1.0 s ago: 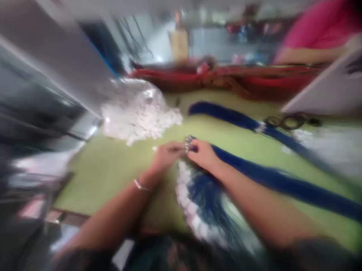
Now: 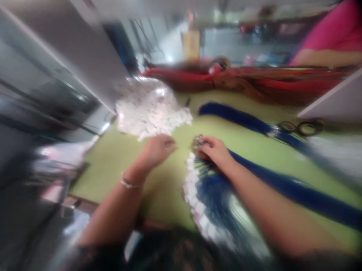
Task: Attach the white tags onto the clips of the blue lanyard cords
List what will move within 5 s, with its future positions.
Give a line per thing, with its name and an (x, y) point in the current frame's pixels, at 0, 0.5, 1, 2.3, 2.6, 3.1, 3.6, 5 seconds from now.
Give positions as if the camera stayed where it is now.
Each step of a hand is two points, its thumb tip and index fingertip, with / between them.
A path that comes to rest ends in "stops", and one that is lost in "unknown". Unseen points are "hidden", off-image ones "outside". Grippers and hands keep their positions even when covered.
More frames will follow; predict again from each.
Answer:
small white tag: (174, 145) (180, 146) (193, 149) hidden hidden hidden hidden hidden
small white tag: hidden hidden hidden (171, 134) (183, 139) (192, 146) (193, 149) hidden
left hand: (177, 148)/(177, 148) (181, 146)/(181, 144) (193, 149)/(191, 148) (171, 135)/(173, 134) (184, 141)/(182, 138) (193, 146)/(196, 146) (194, 148)/(195, 146) (173, 138)/(174, 136)
right hand: (200, 148)/(197, 144) (199, 148)/(199, 150) (198, 149)/(198, 150) (198, 147)/(199, 149) (200, 148)/(199, 149) (199, 149)/(200, 151) (198, 151)/(198, 153) (199, 149)/(199, 149)

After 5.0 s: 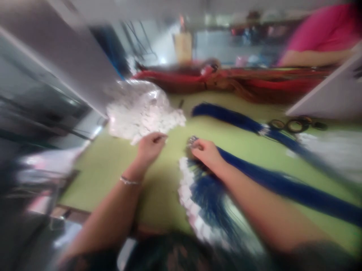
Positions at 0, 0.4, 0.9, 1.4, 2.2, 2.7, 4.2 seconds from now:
small white tag: (166, 138) (187, 150) (186, 150) (187, 151) hidden hidden hidden
small white tag: hidden hidden hidden hidden (159, 136) (173, 140) (186, 158)
left hand: (166, 140)/(167, 138) (189, 151)/(187, 151) (188, 146)/(186, 152) (188, 148)/(185, 152) (160, 137)/(159, 134) (174, 142)/(174, 139) (189, 157)/(189, 158)

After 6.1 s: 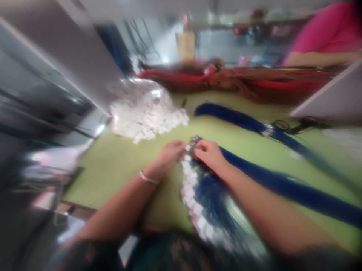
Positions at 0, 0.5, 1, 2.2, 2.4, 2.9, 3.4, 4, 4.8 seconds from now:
small white tag: hidden hidden hidden hidden hidden (190, 146) (191, 149) (192, 151) (192, 167)
right hand: (195, 151)/(196, 153) (195, 154)/(198, 155) (197, 153)/(198, 156) (195, 149)/(195, 152) (195, 149)/(195, 152) (198, 150)/(198, 153) (196, 151)/(196, 154) (195, 153)/(197, 156) (201, 143)/(202, 141)

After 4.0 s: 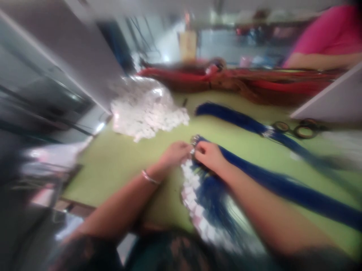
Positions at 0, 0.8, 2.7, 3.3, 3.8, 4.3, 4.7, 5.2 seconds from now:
small white tag: (192, 151) (192, 167) hidden hidden hidden hidden hidden hidden
small white tag: hidden hidden hidden hidden hidden hidden (153, 154) (183, 155)
left hand: (194, 147)/(190, 152) (197, 164)/(192, 168) (144, 126)/(144, 118) (142, 117)/(143, 116) (148, 125)/(149, 121) (152, 155)/(152, 156) (151, 161)/(158, 156) (186, 158)/(189, 152)
right hand: (196, 152)/(198, 155) (201, 143)/(203, 141) (191, 157)/(192, 161) (193, 159)/(191, 160) (193, 155)/(193, 156) (189, 153)/(189, 156) (186, 156)/(189, 159) (190, 156)/(188, 156)

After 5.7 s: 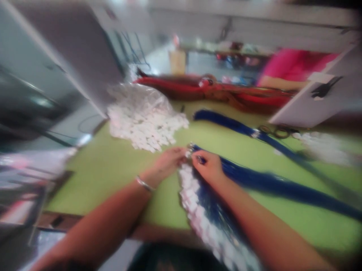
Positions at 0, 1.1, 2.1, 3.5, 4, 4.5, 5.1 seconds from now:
small white tag: hidden hidden hidden (177, 147) (190, 155) stops
left hand: (190, 151)/(188, 155) (191, 155)/(188, 159) (191, 154)/(189, 158) (176, 150)/(179, 147) (189, 158)/(191, 156) (190, 156)/(189, 158) (190, 154)/(190, 155)
right hand: (194, 159)/(191, 159) (193, 163)/(195, 166) (195, 163)/(194, 164) (197, 156)/(196, 156) (197, 156)/(195, 161) (195, 155)/(193, 156) (195, 156)/(194, 157)

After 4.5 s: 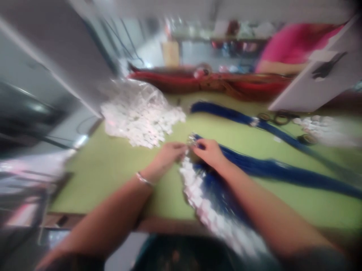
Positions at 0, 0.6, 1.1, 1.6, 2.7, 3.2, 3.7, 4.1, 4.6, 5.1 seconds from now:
small white tag: hidden hidden hidden hidden hidden (182, 146) (183, 145) (187, 146) (188, 147) (190, 149)
left hand: (188, 149)/(188, 151) (188, 146)/(188, 148) (188, 147)/(185, 153) (190, 146)/(189, 152) (171, 134)/(175, 131) (181, 146)/(182, 143) (183, 144)/(183, 146) (188, 145)/(188, 149) (189, 145)/(188, 150) (190, 148)/(189, 150)

